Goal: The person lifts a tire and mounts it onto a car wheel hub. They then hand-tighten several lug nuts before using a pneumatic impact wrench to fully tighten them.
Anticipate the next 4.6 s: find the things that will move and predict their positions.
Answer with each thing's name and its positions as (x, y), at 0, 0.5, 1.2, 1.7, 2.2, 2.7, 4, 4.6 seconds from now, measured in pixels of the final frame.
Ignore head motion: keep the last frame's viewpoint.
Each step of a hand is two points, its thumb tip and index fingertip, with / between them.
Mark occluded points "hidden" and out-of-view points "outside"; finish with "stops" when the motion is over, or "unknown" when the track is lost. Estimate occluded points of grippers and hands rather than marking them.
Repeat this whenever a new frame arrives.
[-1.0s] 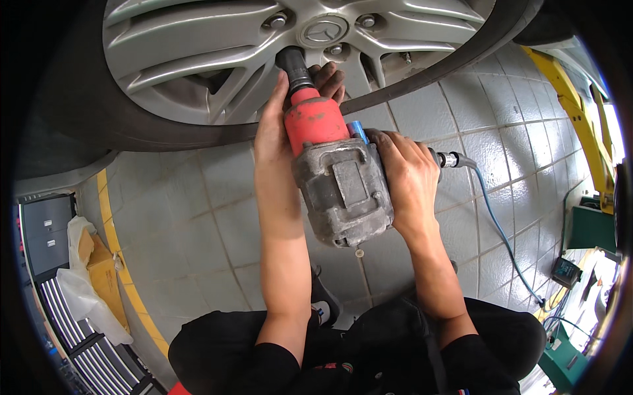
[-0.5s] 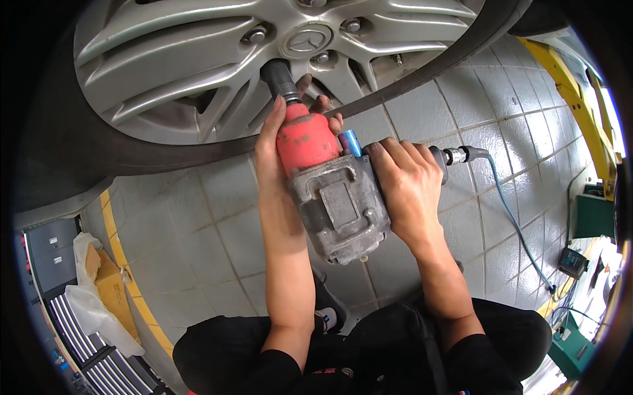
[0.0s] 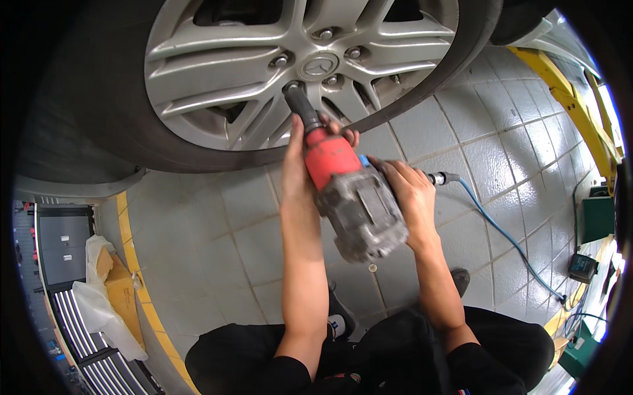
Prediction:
red and gray pneumatic impact wrench: (350, 190) (389, 144) (384, 139) (385, 140) (451, 214) (446, 245) (459, 237) (460, 241)
blue air hose with metal coupler: (473, 196) (491, 202) (538, 180) (551, 166) (553, 201) (545, 220) (541, 233) (536, 256)
left hand: (295, 113)/(327, 117) (328, 49)/(370, 65) (311, 64)/(374, 65) (322, 51)/(366, 54) (408, 146)/(431, 164) (440, 215)/(428, 214) (458, 241)/(467, 226) (457, 241)/(466, 230)
right hand: (382, 190)/(377, 160) (414, 164)/(421, 131) (440, 146)/(434, 125) (443, 140)/(436, 117) (486, 217)/(478, 192) (469, 244)/(467, 233) (497, 252)/(499, 242) (492, 263)/(497, 257)

